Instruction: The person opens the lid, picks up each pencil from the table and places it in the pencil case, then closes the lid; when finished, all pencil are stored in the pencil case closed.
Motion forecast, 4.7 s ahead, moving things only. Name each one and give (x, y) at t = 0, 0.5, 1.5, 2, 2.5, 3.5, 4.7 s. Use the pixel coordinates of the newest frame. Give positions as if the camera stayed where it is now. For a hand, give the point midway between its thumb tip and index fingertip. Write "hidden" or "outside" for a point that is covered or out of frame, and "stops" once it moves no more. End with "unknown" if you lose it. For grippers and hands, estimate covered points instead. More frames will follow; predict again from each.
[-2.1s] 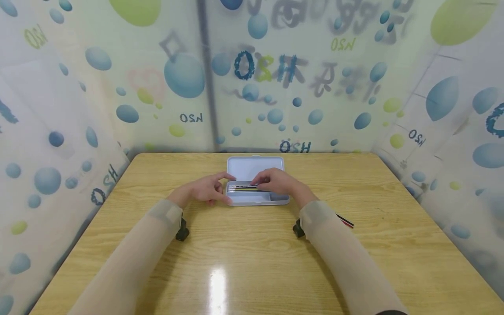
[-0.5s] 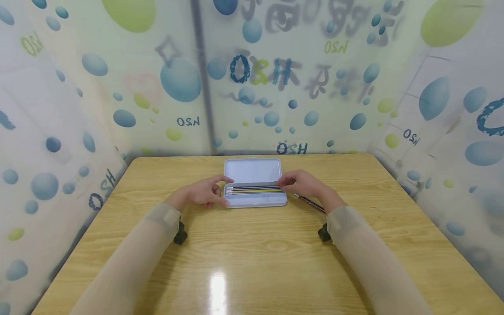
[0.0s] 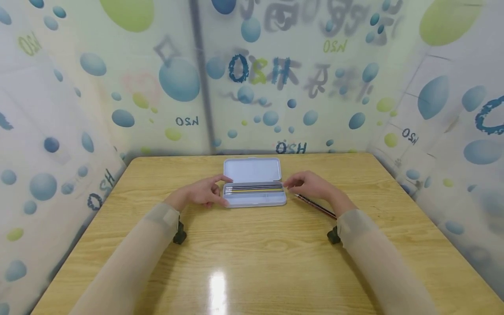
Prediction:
black pencil: (321, 207) (321, 207) (322, 207) (324, 204) (324, 205) (318, 189) (290, 180)
right hand: (282, 189) (303, 197) (309, 201) (310, 200) (310, 200) (307, 186) (282, 180)

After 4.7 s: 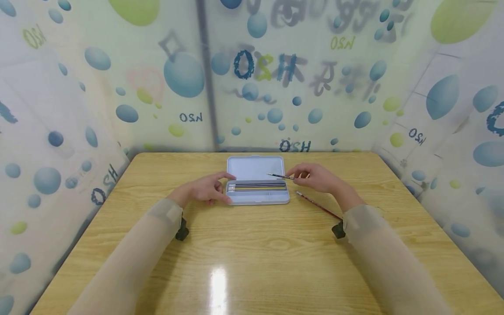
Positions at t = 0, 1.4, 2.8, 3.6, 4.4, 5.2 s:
black pencil: (295, 179) (259, 183) stops
right hand: (286, 179) (256, 184) (278, 185) (314, 203) stops

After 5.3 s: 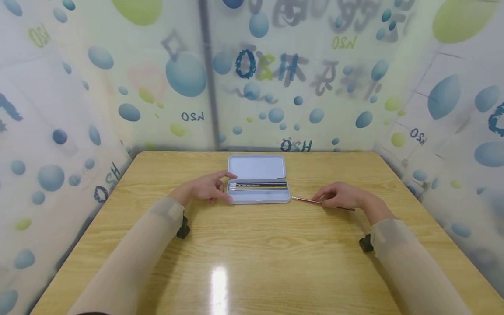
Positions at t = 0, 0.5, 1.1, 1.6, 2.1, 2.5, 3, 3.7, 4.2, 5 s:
red pencil: (323, 204) (318, 189) (289, 182) (265, 183) (258, 186) stops
left hand: (230, 189) (230, 189) (230, 189) (230, 188) (230, 188) (230, 188) (230, 188) (223, 159) (225, 157) (227, 154)
right hand: (314, 203) (309, 190) (285, 183) (266, 184) (257, 187) (255, 187) (265, 186) (283, 164) (279, 159) (280, 158)

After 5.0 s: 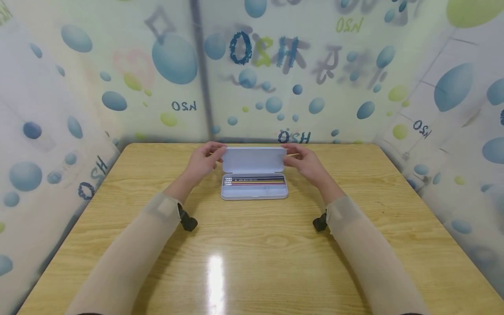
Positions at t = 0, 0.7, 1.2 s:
pale blue pencil case with hinged lid: (254, 173) (255, 184) (255, 185)
left hand: (221, 148) (224, 168) (227, 178)
right hand: (278, 152) (279, 168) (275, 177)

